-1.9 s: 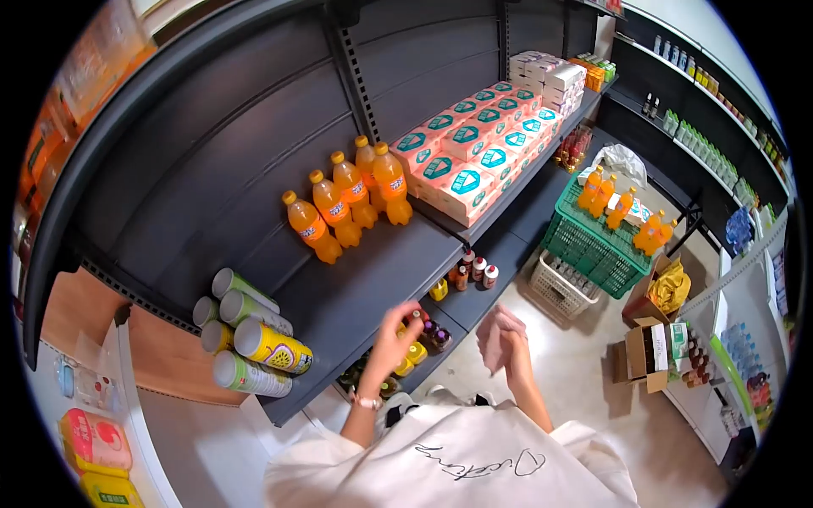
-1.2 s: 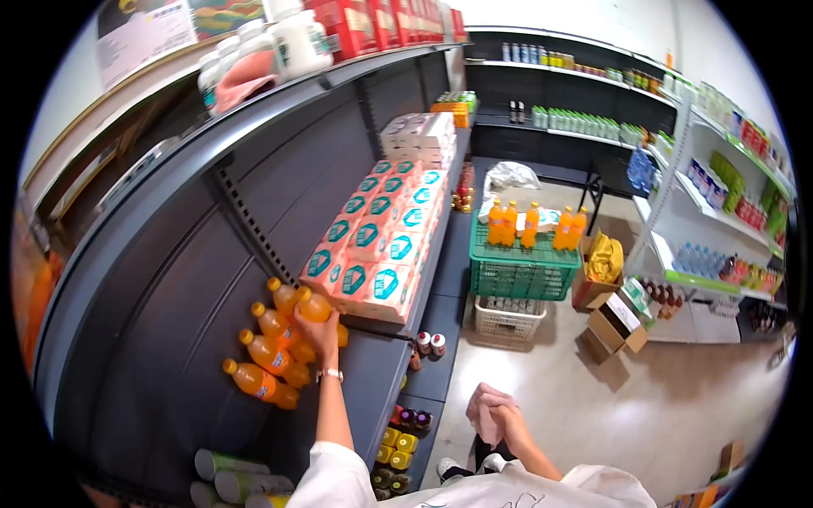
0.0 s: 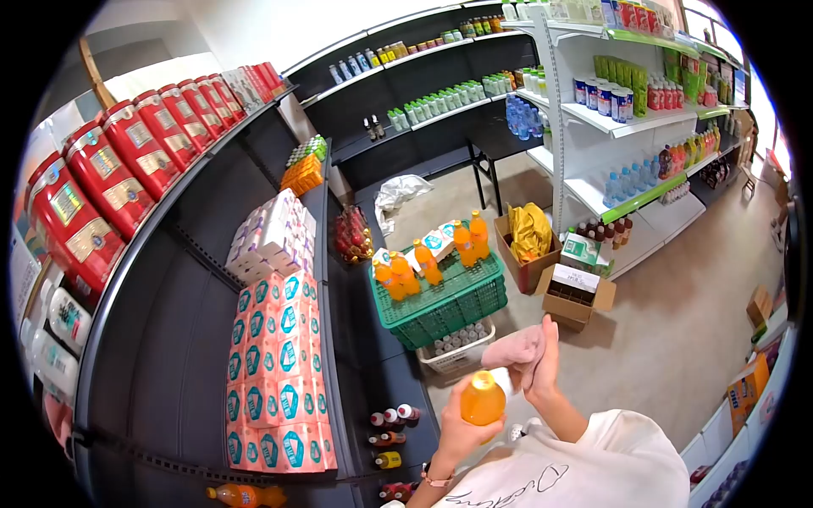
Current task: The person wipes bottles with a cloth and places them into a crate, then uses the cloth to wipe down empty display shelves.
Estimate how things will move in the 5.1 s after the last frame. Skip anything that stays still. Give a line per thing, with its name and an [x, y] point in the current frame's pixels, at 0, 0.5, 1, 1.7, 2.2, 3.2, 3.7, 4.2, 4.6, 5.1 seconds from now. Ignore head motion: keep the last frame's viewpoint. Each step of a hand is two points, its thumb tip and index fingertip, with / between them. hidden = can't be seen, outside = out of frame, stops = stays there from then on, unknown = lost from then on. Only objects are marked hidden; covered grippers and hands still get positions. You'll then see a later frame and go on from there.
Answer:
pink and grey cloth: [514, 352] [476, 321] [470, 293] [466, 274] [489, 266] [427, 346] [374, 434] [287, 429] [316, 384] [379, 417]
orange soda bottle: [483, 399] [443, 313] [426, 247] [447, 254] [455, 258] [458, 271] stops
orange soda bottle: [248, 495] [248, 495] [248, 495] [248, 495] [248, 495] [248, 495] [248, 495] [248, 495] [242, 490] [284, 499]
left hand: [506, 418]/[479, 382] [475, 345]/[430, 312] [432, 260]/[432, 245] [448, 248]/[442, 246] [459, 244]/[451, 244] [456, 415]/[448, 418] [417, 493]/[407, 495] [230, 499]/[215, 503] [219, 477]/[211, 483] [241, 498]/[244, 495]
right hand: [553, 323]/[521, 331] [486, 301]/[468, 313] [465, 269]/[457, 278] [467, 262]/[461, 270] [490, 254]/[484, 262] [418, 331]/[415, 347] [361, 417]/[381, 422] [281, 399]/[276, 412] [303, 364]/[295, 365] [360, 401]/[353, 386]

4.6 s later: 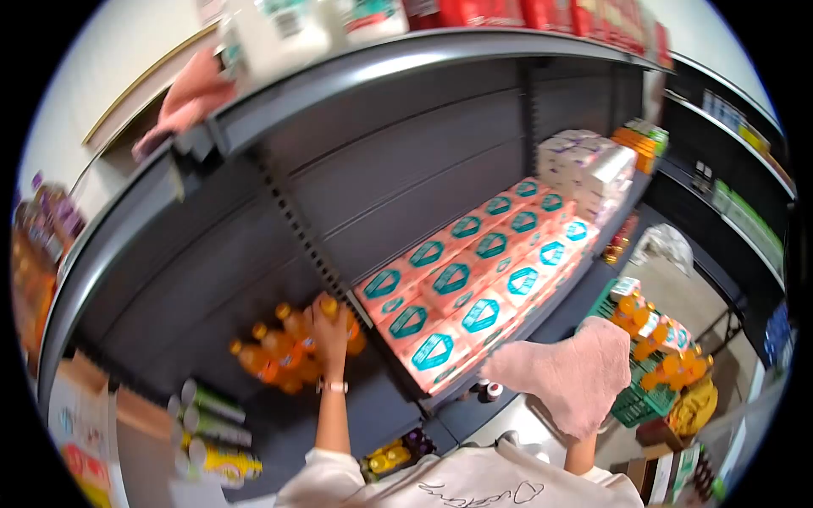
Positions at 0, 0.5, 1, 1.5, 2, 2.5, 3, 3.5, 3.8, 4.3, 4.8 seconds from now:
pink and grey cloth: [569, 372] [606, 488] [436, 486] outside outside [686, 464] [707, 408] [705, 367] [681, 377] [690, 390] [687, 390]
orange soda bottle: [340, 324] [378, 395] [376, 500] outside outside [668, 504] [686, 422] [666, 372] [635, 351] stops
left hand: [343, 304]/[327, 299] [359, 376]/[365, 374] outside/[391, 498] outside outside outside/[679, 492] [690, 423]/[685, 427] [671, 376]/[668, 373] [645, 361]/[641, 343] [641, 353]/[633, 341] [642, 354]/[638, 337]
right hand: [584, 347]/[572, 333] [615, 463]/[623, 441] [439, 498]/[440, 482] outside/[523, 504] outside/[629, 501] [690, 492]/[687, 482] [720, 422]/[715, 409] [697, 377]/[700, 371] [690, 386]/[688, 384] [698, 398]/[693, 398] [700, 399]/[694, 396]

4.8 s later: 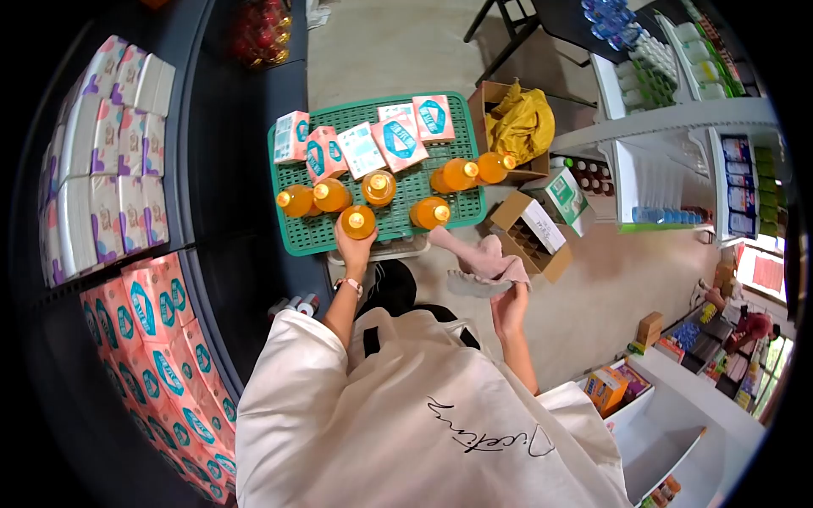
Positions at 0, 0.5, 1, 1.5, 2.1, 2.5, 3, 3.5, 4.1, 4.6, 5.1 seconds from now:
pink and grey cloth: [484, 263] [489, 260] [475, 264] [467, 287] [434, 391] [458, 458] outside outside outside outside outside
orange soda bottle: [357, 224] [279, 252] [280, 245] stops
left hand: [376, 228]/[349, 214] [298, 244]/[279, 246] [298, 238]/[279, 239] [312, 259]/[289, 261] [302, 412]/[295, 394] [348, 496]/[340, 499] outside outside outside outside outside
right hand: [516, 274]/[504, 260] [524, 270]/[514, 256] [530, 256]/[501, 242] [425, 307]/[433, 281] [416, 402]/[409, 388] [439, 467]/[429, 461] outside outside outside outside outside

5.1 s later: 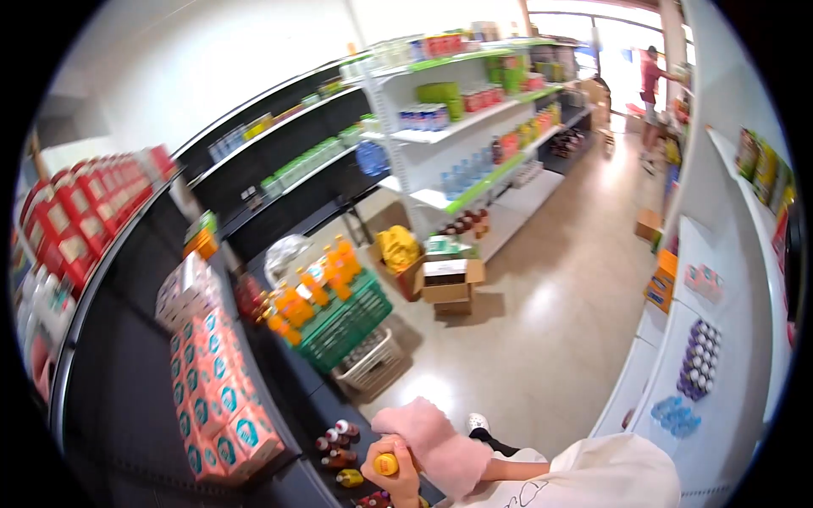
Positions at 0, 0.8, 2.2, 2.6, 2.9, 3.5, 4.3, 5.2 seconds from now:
pink and grey cloth: [434, 444] [535, 379] [488, 426] [477, 441] [490, 443] [507, 402] [531, 264] [377, 216]
orange soda bottle: [387, 466] [473, 418] [414, 456] [428, 444] [451, 425] [488, 398] [515, 319] [384, 255]
left hand: [398, 441]/[401, 450] [475, 440]/[474, 427] [462, 464]/[390, 448] [468, 448]/[410, 430] [460, 445]/[428, 415] [484, 438]/[461, 420] [483, 311]/[492, 321] [348, 274]/[359, 278]
right hand: [432, 468]/[419, 449] [516, 403]/[501, 373] [470, 409]/[453, 414] [458, 414]/[439, 427] [473, 394]/[444, 411] [523, 360]/[483, 371] [528, 246]/[530, 248] [375, 212]/[374, 216]

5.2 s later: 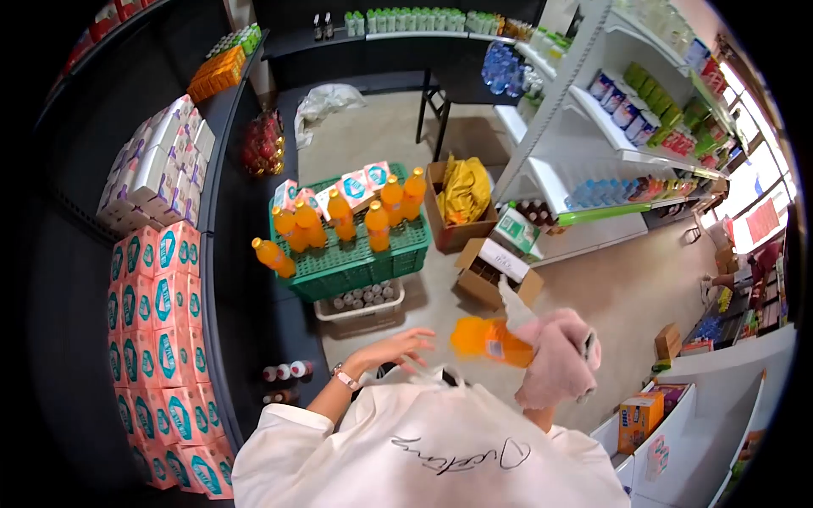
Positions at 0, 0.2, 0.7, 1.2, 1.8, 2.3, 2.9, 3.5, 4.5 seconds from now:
pink and grey cloth: [556, 357] [498, 304] [434, 210] [450, 128] [484, 163] [478, 198] [479, 209] [476, 207] [406, 403]
orange soda bottle: [495, 342] [426, 292] [388, 233] [396, 227] [416, 224] [412, 218] [401, 217] [395, 233] [400, 217]
left hand: [425, 341]/[433, 336] [414, 337]/[411, 301] [402, 279]/[392, 251] [398, 255]/[384, 230] [419, 235]/[407, 222] [422, 226]/[401, 217] [415, 218]/[400, 219] [409, 238]/[396, 245] [413, 411]/[412, 413]
right hand: [559, 344]/[550, 344] [491, 286]/[481, 292] [406, 207]/[409, 210] [439, 127]/[440, 128] [475, 150]/[478, 152] [466, 189]/[476, 185] [469, 202]/[475, 201] [464, 194]/[466, 194] [430, 237]/[409, 252]

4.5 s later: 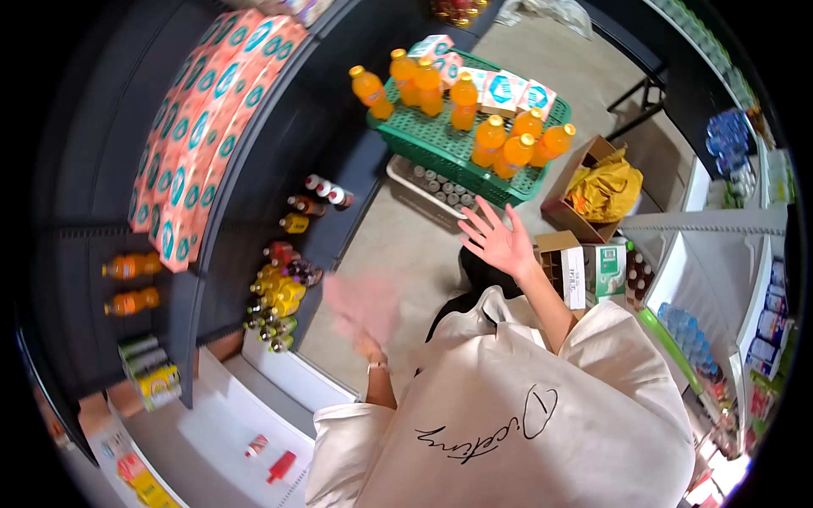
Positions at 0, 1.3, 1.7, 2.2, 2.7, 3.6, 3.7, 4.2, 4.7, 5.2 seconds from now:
pink and grey cloth: [363, 309] [149, 337] [109, 259] [118, 262] [133, 272] [137, 301] [145, 301] [152, 306] [131, 318] [124, 308]
orange soda bottle: [132, 265] [132, 265] [138, 266] hidden hidden [125, 325] [126, 323] [125, 317] [96, 349] [96, 349]
left hand: [359, 321]/[360, 320] [135, 341]/[129, 346] [108, 266]/[97, 272] [107, 262]/[106, 270] [119, 270]/[118, 268] [143, 302]/[132, 296] [147, 301]/[134, 294] [162, 302]/[151, 298] [129, 322]/[128, 318] [127, 326]/[118, 323]
right hand: [510, 204]/[478, 198] [217, 210]/[212, 218] [281, 166]/[273, 170] [228, 203]/[224, 205] [168, 259]/[162, 264] [149, 313]/[138, 301] [153, 296]/[145, 291] [134, 298]/[139, 286] [132, 312]/[129, 290] [145, 309]/[129, 300]

